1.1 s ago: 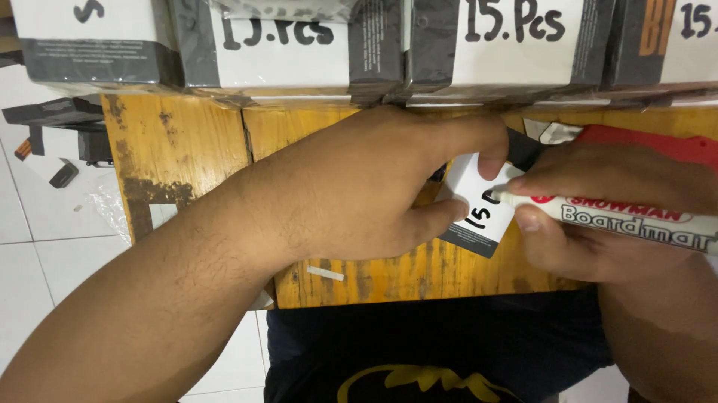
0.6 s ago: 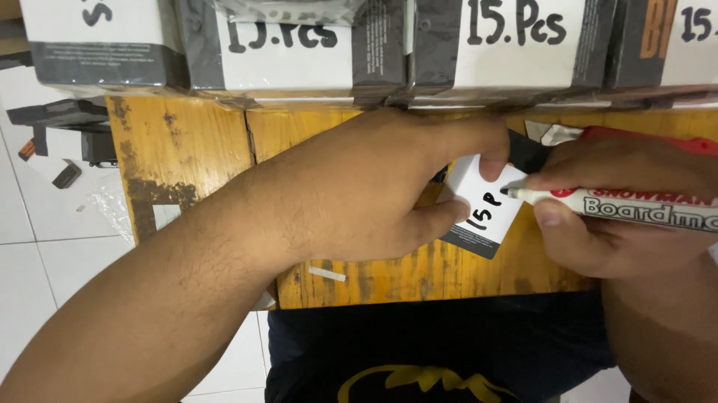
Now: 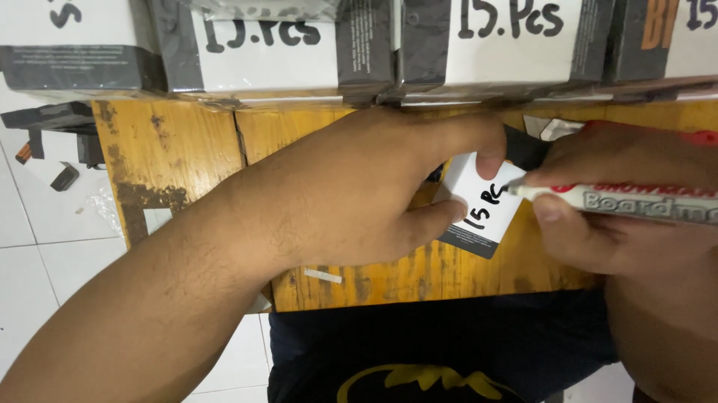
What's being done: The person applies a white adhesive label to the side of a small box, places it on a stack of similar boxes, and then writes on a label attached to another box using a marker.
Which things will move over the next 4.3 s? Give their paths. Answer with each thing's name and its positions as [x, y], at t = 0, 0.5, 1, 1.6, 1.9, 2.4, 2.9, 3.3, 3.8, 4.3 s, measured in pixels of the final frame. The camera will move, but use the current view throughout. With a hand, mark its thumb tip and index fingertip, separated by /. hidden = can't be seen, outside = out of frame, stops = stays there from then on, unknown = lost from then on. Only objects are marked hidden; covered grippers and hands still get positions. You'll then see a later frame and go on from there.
white Snowman board marker: [634, 203] [632, 195] [629, 197] [698, 242] [680, 357] [623, 315] [624, 317] [616, 234] outside outside
black marker cap: [435, 175] [434, 175] [446, 190] [464, 212] [480, 218] hidden hidden hidden hidden outside
left hand: [454, 206]/[485, 180] [455, 207]/[482, 178] [453, 207]/[479, 178] [446, 221]/[505, 190] [468, 240]/[542, 188] [463, 233]/[529, 170] [461, 250]/[517, 184] [482, 211]/[515, 152] unknown
right hand: [531, 203]/[516, 176] [540, 187]/[543, 156] [524, 202]/[586, 217] [608, 228]/[611, 185] [545, 278]/[564, 255] [499, 256]/[502, 216] [491, 261]/[490, 220] [697, 234]/[705, 204] [687, 9]/outside [571, 144]/[699, 36]

